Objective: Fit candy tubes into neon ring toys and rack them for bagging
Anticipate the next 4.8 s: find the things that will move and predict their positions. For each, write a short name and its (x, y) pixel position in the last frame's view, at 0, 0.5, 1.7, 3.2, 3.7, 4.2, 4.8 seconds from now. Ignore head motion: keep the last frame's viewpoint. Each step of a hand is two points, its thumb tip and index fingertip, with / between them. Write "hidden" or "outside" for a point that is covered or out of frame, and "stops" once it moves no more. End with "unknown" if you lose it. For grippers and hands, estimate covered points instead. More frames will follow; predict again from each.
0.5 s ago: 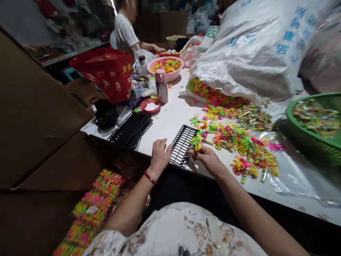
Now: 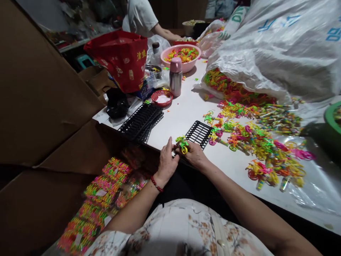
black plastic slotted rack: (194, 139) (194, 139) (194, 139) (197, 136) (198, 141) (196, 140) (201, 136)
pink-yellow ring toy with candy tube: (215, 137) (215, 137) (199, 130) (180, 145) (185, 146) stops
green-orange ring toy with candy tube: hidden hidden hidden hidden (221, 125) (214, 123) (184, 141)
left hand: (177, 155)/(172, 138) (174, 154)/(174, 137) (175, 147)/(178, 134) (177, 150)/(184, 138) (182, 151)/(189, 140) stops
right hand: (177, 150)/(176, 147) (178, 155)/(174, 154) (199, 136)/(204, 134) (177, 149)/(175, 149) (221, 133)/(217, 133) (211, 130)/(211, 126) (182, 147)/(179, 147)

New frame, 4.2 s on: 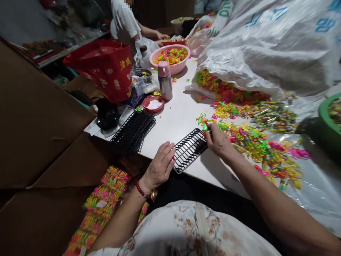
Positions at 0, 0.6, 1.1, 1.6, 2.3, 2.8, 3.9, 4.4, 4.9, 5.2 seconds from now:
black plastic slotted rack: (186, 150) (191, 145) (190, 151) (192, 151) (192, 150) (195, 148) (195, 154) (194, 152) (196, 150) (196, 149)
green-orange ring toy with candy tube: (205, 128) (176, 150) (179, 159) (178, 157) hidden hidden hidden hidden hidden hidden
green-yellow ring toy with candy tube: (201, 119) (201, 119) (203, 120) (198, 121) (179, 146) (179, 154) (179, 154) (179, 154) (178, 153) (181, 155)
yellow-pink ring toy with candy tube: hidden hidden hidden hidden hidden hidden (239, 138) (197, 142) (182, 145) (183, 146)
left hand: (172, 163)/(178, 151) (171, 163)/(176, 152) (179, 159)/(183, 148) (174, 160)/(181, 149) (175, 160)/(180, 151) (178, 159)/(183, 146) (180, 155)/(184, 150) (177, 155)/(182, 149) (177, 155)/(182, 148) (178, 155)/(185, 142)
right hand: (203, 135)/(202, 131) (175, 156)/(172, 156) (198, 134)/(193, 132) (205, 125)/(202, 123) (177, 150)/(175, 152) (177, 153)/(174, 152) (242, 139)/(241, 142) (188, 147)/(189, 148) (180, 151)/(179, 151) (184, 153)/(178, 149)

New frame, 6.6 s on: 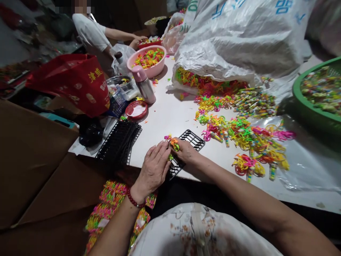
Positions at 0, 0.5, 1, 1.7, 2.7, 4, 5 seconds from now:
black plastic slotted rack: (181, 151) (182, 151) (181, 151) (182, 151) (179, 153) (182, 156) (176, 157)
orange-yellow ring toy with candy tube: (173, 143) (172, 144) (174, 155) hidden hidden hidden hidden
pink ring toy with candy tube: (209, 135) (209, 135) (209, 135) (206, 133) (176, 149) (174, 150) (187, 148)
left hand: (168, 162)/(172, 149) (166, 161)/(172, 151) (172, 159)/(178, 145) (173, 156)/(175, 144) (175, 153)/(178, 140) (172, 152)/(171, 140) (173, 156)/(171, 144)
right hand: (170, 148)/(170, 147) (169, 149)/(169, 148) (171, 156)/(167, 153) (210, 136)/(208, 136) (172, 149)/(170, 149) (173, 152)/(174, 153) (186, 151)/(187, 155)

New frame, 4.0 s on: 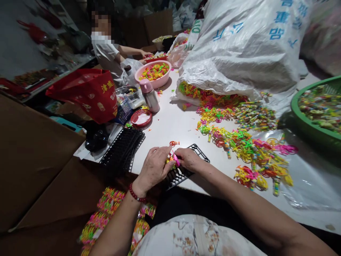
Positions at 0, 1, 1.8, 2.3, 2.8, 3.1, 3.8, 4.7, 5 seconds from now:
pink ring toy with candy tube: (176, 159) (189, 158) (190, 145) (190, 145) (185, 144) (198, 147) (167, 168) (210, 205) (213, 216)
left hand: (174, 162)/(174, 149) (175, 165)/(174, 153) (177, 174)/(178, 155) (173, 165)/(177, 154) (180, 173)/(186, 165) (196, 180)/(196, 185) (164, 163)/(165, 160) (215, 201)/(213, 194) (217, 208)/(213, 203)
right hand: (175, 161)/(176, 162) (188, 161)/(189, 165) (178, 163)/(177, 163) (172, 161)/(171, 163) (193, 149)/(192, 149) (202, 151)/(204, 150) (178, 143)/(178, 143) (214, 199)/(209, 187) (215, 204)/(212, 194)

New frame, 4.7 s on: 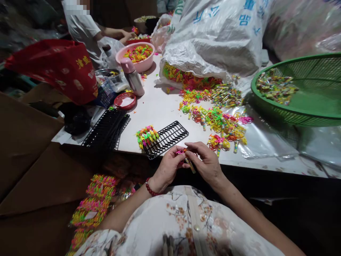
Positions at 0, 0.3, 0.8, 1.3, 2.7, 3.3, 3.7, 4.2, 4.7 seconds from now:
pink ring toy with candy tube: (185, 156) (187, 163) stops
left hand: (189, 154)/(188, 151) (190, 157)/(188, 157) (183, 154)/(183, 158) (185, 157)/(184, 158) (183, 155)/(183, 161) (183, 155)/(181, 161) stops
right hand: (188, 152)/(185, 145) (188, 155)/(188, 150) (190, 161)/(186, 159) (190, 159)/(187, 158) (189, 160)/(185, 159) (188, 160)/(184, 160) (186, 161)/(184, 160) (187, 161)/(185, 162) (186, 159)/(186, 164)

